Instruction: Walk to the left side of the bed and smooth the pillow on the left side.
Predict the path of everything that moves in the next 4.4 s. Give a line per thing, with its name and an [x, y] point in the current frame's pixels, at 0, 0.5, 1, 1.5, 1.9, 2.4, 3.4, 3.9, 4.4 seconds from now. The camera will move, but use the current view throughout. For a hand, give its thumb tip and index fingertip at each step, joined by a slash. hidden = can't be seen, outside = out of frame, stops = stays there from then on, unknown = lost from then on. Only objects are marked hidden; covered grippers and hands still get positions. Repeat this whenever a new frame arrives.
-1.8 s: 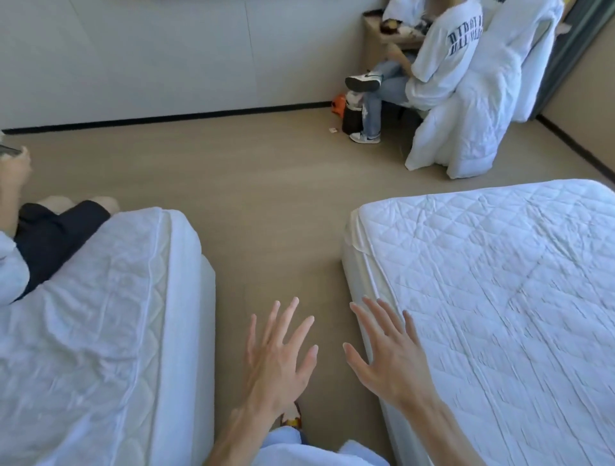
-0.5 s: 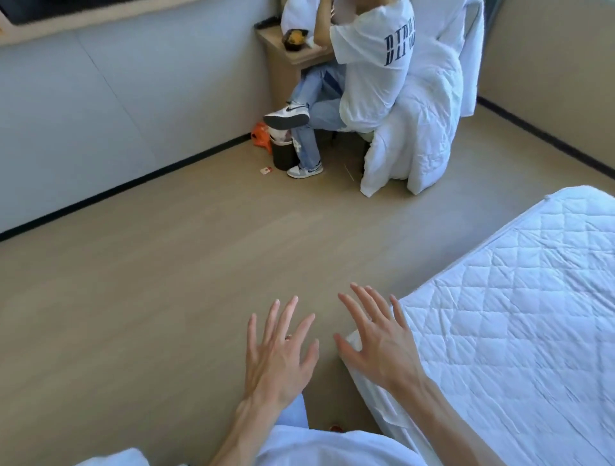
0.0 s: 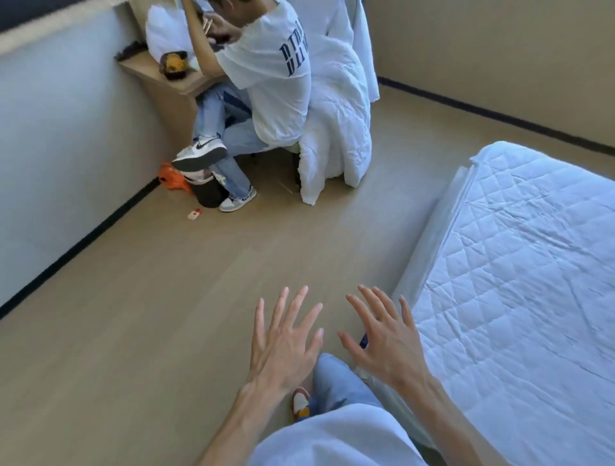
left hand: [317, 332]/[316, 306] [350, 241]/[358, 228] [401, 183]/[408, 179] [451, 115]/[458, 112] [480, 76]/[485, 75] [510, 35]/[510, 40] outside outside outside
right hand: [342, 333]/[351, 298] [368, 246]/[385, 229] [413, 188]/[434, 180] [467, 112]/[484, 111] [497, 74]/[511, 76] [530, 36]/[543, 36] outside outside outside

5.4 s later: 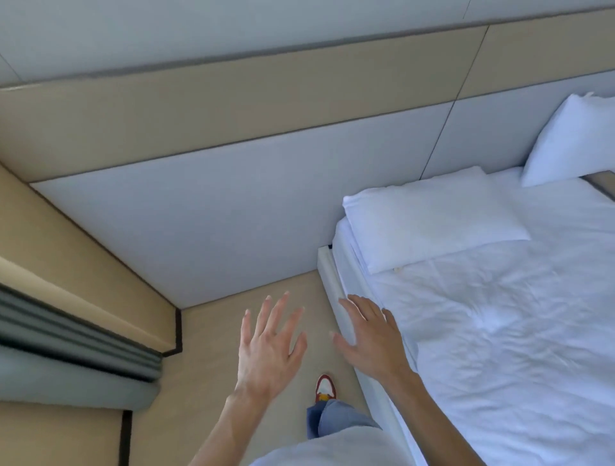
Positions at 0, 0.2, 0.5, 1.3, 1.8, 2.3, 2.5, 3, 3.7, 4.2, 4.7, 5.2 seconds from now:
white pillow: [432, 218] [432, 218] [432, 218] [432, 218] [423, 216] [425, 219] [425, 219] [425, 215] [433, 195] [418, 166] [421, 165] [430, 153]
left hand: [300, 333]/[299, 311] [323, 266]/[319, 252] [352, 208]/[350, 202] [403, 158]/[401, 158] [403, 190]/[400, 187] [406, 189]/[395, 194] [406, 189]/[393, 196] [410, 186]/[398, 186] [424, 168]/[410, 172] [419, 142]/[410, 140] [393, 147]/[392, 143] [400, 145]/[396, 135]
right hand: [336, 332]/[343, 300] [357, 268]/[363, 246] [389, 218]/[397, 205] [424, 173]/[431, 166] [419, 189]/[421, 184] [428, 183]/[429, 180] [429, 181]/[431, 179] [425, 185]/[433, 178] [458, 166]/[464, 154] [461, 138]/[472, 126] [469, 136]/[468, 132] [460, 139]/[465, 129]

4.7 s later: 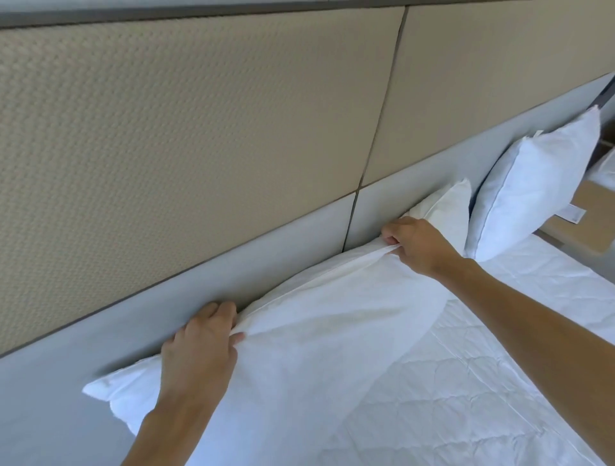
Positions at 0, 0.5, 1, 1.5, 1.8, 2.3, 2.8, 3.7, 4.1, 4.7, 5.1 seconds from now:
white pillow: [317, 346] [332, 315] [325, 323] [313, 340] [301, 344] [271, 352] [291, 349] [295, 344] [290, 354] [296, 323] [308, 325]
left hand: [239, 328]/[228, 330] [248, 338]/[229, 317] [155, 348]/[143, 364] [136, 368]/[131, 373] [120, 364]/[122, 367] [116, 371]/[116, 371] outside outside [152, 378]/[146, 366] [159, 354]/[147, 334] [200, 330]/[189, 339]
right hand: [401, 250]/[399, 246] [386, 260]/[391, 238] [315, 280]/[320, 274] [247, 313]/[254, 306] [238, 308]/[248, 302] [157, 347]/[172, 342] [120, 360]/[106, 372] [110, 368]/[111, 358] [238, 326]/[239, 309] [233, 305]/[233, 309] [282, 287]/[285, 285]

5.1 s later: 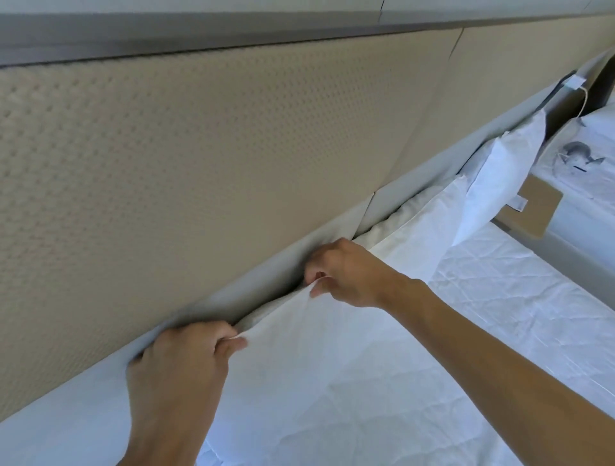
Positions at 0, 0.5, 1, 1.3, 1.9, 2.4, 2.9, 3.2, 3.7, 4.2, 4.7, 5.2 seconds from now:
white pillow: [341, 322] [354, 316] [355, 311] [356, 303] [380, 286] [387, 274] [397, 262] [407, 251] [374, 250] [368, 256] [367, 302] [357, 309]
left hand: [244, 337]/[236, 346] [269, 311]/[261, 325] [349, 261]/[339, 268] [352, 257]/[342, 264] [391, 219]/[378, 226] [405, 204]/[391, 213] [426, 191]/[411, 197] [444, 189]/[429, 194] [461, 176]/[465, 171] [464, 169]/[457, 173] [435, 331]/[427, 335] [331, 354]/[317, 361]
right hand: [311, 286]/[313, 285] [314, 291]/[320, 282] [400, 227]/[405, 220] [405, 218]/[412, 211] [425, 200]/[427, 197] [435, 187]/[434, 188] [451, 173]/[452, 175] [461, 210]/[453, 202] [420, 277]/[422, 281] [423, 277]/[427, 283] [439, 293]/[433, 302] [399, 304]/[380, 298]

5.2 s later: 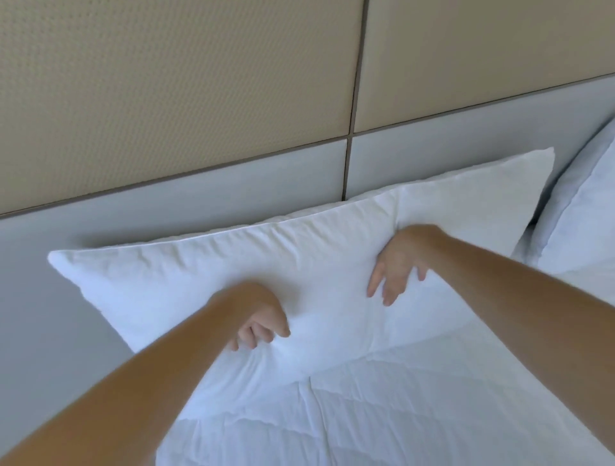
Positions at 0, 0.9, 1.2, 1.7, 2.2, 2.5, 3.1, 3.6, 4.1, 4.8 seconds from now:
white pillow: [317, 288] [305, 292] [309, 296] [312, 298] [318, 284] stops
white pillow with tag: [581, 207] [581, 207] [581, 207] [581, 207] [581, 207] [581, 207] [581, 207] outside outside outside
left hand: [280, 335]/[270, 340] [227, 392]/[234, 368] [239, 358]/[244, 356] [253, 229]/[244, 230] [284, 157]/[270, 172] [508, 159]/[496, 154] [552, 140]/[527, 136] outside outside/[612, 123] [558, 154]/[548, 142]
right hand: [388, 304]/[373, 295] [416, 330]/[417, 308] [458, 290]/[468, 283] [417, 196]/[412, 194] [469, 177]/[467, 170] [545, 272]/[540, 275] [530, 288]/[529, 291] [523, 274]/[533, 287] [530, 275]/[524, 284] [482, 318]/[489, 320]

